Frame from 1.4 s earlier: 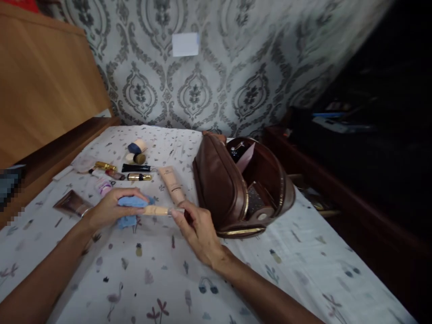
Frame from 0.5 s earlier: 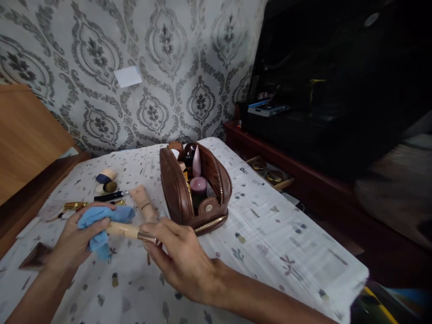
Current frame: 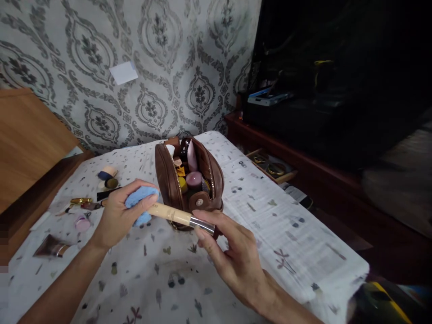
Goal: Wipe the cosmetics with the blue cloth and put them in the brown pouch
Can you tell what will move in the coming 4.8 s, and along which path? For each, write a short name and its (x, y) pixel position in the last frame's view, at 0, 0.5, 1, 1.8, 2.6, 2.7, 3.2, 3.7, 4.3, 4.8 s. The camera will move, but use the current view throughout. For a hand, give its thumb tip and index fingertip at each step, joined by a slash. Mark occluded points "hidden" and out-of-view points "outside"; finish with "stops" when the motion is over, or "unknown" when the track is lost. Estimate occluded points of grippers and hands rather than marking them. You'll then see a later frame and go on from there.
blue cloth: (140, 202) (157, 221) (163, 198) (166, 204) (166, 203) (166, 203) (165, 203) (163, 201) (149, 209) (110, 192)
slim beige tube with silver cap: (177, 216) (174, 237) (178, 206) (184, 165) hidden hidden hidden (173, 166) hidden hidden
left hand: (155, 194)/(156, 195) (171, 237)/(166, 221) (175, 208)/(181, 194) (173, 206)/(178, 194) (174, 206)/(180, 194) (174, 206)/(180, 194) (172, 207)/(179, 194) (172, 209)/(179, 193) (150, 220)/(155, 207) (108, 197)/(114, 186)
right hand: (199, 230)/(192, 216) (182, 245)/(175, 233) unknown

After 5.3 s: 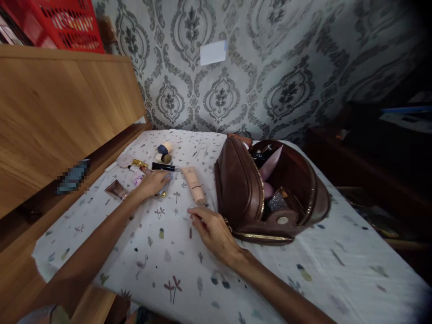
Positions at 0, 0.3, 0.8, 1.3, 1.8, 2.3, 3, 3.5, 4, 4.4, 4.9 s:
blue cloth: (166, 179) (167, 180) (158, 193) (182, 193) (175, 205) (172, 197) (116, 185) hidden hidden hidden (155, 188)
small gold and black bottle: (163, 193) (161, 201) (167, 203) (173, 205) (181, 208) (183, 200) (178, 198) stops
white tube with black cap: (136, 169) (136, 169) (136, 169) (136, 169) (136, 169) (136, 169) (136, 169) (139, 168) (143, 166) (163, 180) (165, 184)
left hand: (169, 174)/(171, 173) (166, 190)/(169, 185) (166, 204)/(161, 204) (184, 181)/(182, 189) (181, 184)/(177, 194) (177, 182)/(175, 186) (119, 166)/(121, 165) (129, 172)/(136, 171) (133, 167)/(137, 164) (153, 180)/(154, 180) (159, 189)/(158, 186)
right hand: (195, 217)/(186, 215) (197, 220)/(189, 221) (196, 221)/(188, 223) (175, 207)/(175, 204) (172, 208)/(182, 214) (180, 207)/(187, 202) (183, 210)/(184, 204) (185, 211)/(182, 204) (186, 211)/(182, 205) (188, 211)/(182, 205) (183, 217)/(176, 204)

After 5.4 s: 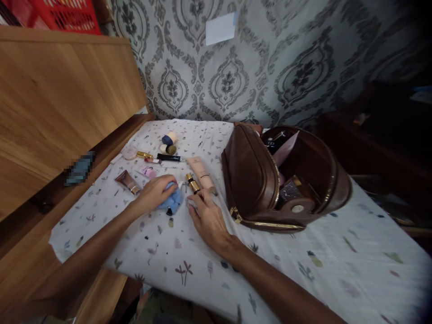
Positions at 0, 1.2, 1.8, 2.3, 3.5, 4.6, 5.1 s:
blue cloth: (171, 200) (182, 208) (163, 191) (170, 197) (185, 201) hidden hidden
white tube with black cap: hidden hidden (175, 206) (180, 204) (192, 196) (339, 236) outside
left hand: (176, 185)/(176, 187) (176, 215)/(184, 208) (160, 199)/(166, 191) (158, 203)/(169, 192) (174, 211)/(184, 194) unknown
right hand: (190, 204)/(186, 200) (188, 214)/(189, 211) (189, 211)/(184, 209) (190, 207)/(186, 206) (191, 202)/(191, 206) (252, 219)/(237, 213) (331, 284)/(297, 252)

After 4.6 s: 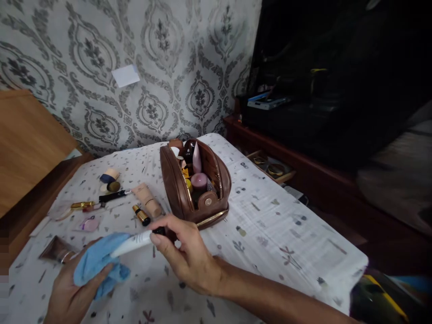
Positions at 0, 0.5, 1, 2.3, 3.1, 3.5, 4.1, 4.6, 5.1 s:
blue cloth: hidden hidden (163, 250) (193, 207) (191, 207) (192, 208) (171, 215) (121, 219) (118, 207)
white tube with black cap: (137, 241) (185, 245) (214, 242) (181, 164) hidden hidden hidden hidden hidden
black tube with silver cap: (113, 195) (113, 195) (113, 195) (113, 195) (113, 195) (113, 195) (113, 195) (113, 195) (124, 195)
right hand: (152, 237)/(146, 236) (201, 259)/(191, 245) (240, 236)/(236, 225) (187, 165)/(178, 160) (182, 163)/(176, 165) (194, 146)/(196, 151) (218, 210)/(214, 216) (175, 238)/(173, 251) (146, 243)/(143, 251)

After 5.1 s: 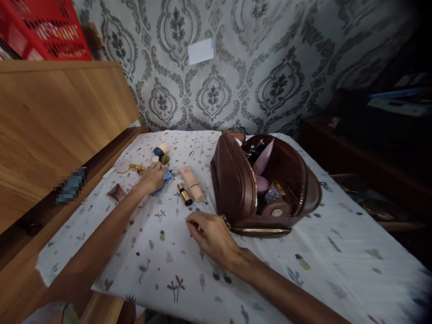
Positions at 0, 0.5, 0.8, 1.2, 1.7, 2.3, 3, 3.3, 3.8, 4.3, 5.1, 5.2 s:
blue cloth: (164, 180) (164, 183) (168, 212) (164, 200) (166, 206) (148, 187) (164, 193) (176, 198) (171, 198) stops
black tube with silver cap: (169, 171) (170, 178) (178, 208) (176, 212) (180, 210) (175, 206) (175, 207) stops
left hand: (162, 178)/(168, 170) (160, 184)/(167, 179) (162, 209)/(175, 204) (162, 204)/(166, 186) (161, 207)/(164, 204) (147, 187)/(151, 185) (159, 198)/(162, 191) (176, 215)/(179, 204) (171, 212)/(174, 206) stops
right hand: (190, 224)/(186, 229) (186, 216)/(179, 205) (185, 213)/(180, 204) (185, 216)/(183, 216) (187, 213)/(188, 218) (185, 208)/(188, 209) (186, 210)/(186, 209) (185, 211)/(186, 208) (184, 211)/(189, 217) (184, 213)/(187, 208) (185, 212)/(189, 213) (185, 212)/(189, 215)

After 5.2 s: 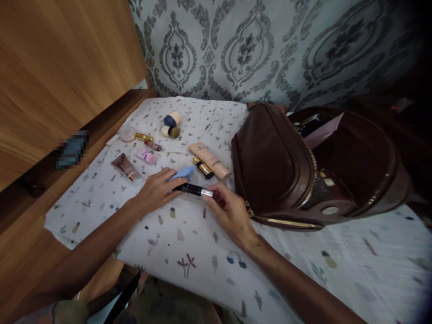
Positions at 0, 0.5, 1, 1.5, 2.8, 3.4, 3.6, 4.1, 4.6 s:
blue cloth: (183, 173) (184, 174) (202, 182) (168, 189) (203, 213) (299, 181) (295, 180) stops
black tube with silver cap: (190, 188) (191, 189) (195, 196) (194, 192) (238, 208) outside outside (392, 173) (392, 175)
left hand: (184, 189)/(186, 181) (184, 189)/(186, 182) (203, 207)/(202, 189) (187, 197)/(183, 190) (225, 180)/(219, 181) (271, 194)/(323, 194) (267, 190)/(320, 196) (274, 193)/(317, 197) (271, 192)/(319, 197)
right hand: (204, 193)/(206, 196) (205, 194)/(207, 200) (202, 199)/(203, 204) (213, 190)/(212, 195) (302, 263)/(291, 251) unknown

